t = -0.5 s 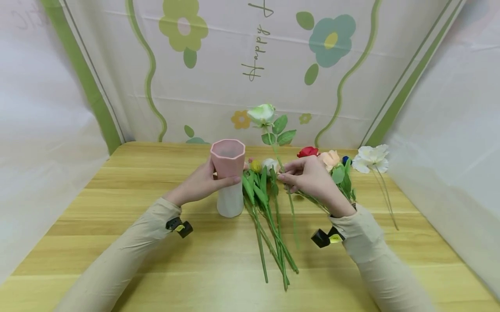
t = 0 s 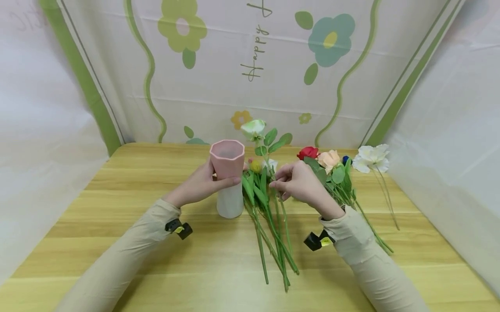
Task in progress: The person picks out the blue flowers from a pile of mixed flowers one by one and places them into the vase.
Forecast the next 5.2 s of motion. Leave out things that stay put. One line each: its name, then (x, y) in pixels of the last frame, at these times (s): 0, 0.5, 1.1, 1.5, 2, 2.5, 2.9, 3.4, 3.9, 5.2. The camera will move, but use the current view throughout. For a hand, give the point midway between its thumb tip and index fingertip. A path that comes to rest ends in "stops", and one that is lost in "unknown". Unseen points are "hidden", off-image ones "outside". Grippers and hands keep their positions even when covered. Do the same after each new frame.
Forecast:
pale green-white rose: (270, 167) (265, 179) (258, 195) stops
right hand: (272, 186) (267, 196) (263, 216) (259, 212) (297, 200) (329, 205) (336, 213) (334, 216) (332, 219) (330, 220)

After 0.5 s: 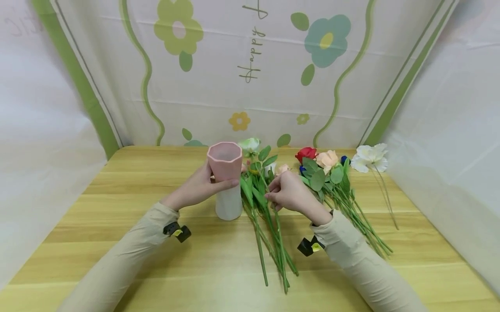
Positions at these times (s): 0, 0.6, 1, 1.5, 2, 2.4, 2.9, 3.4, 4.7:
pale green-white rose: (263, 180) (256, 196) stops
right hand: (266, 198) (262, 218) (257, 213) (296, 201) (328, 206) (334, 214) (333, 217) (331, 219) (329, 220)

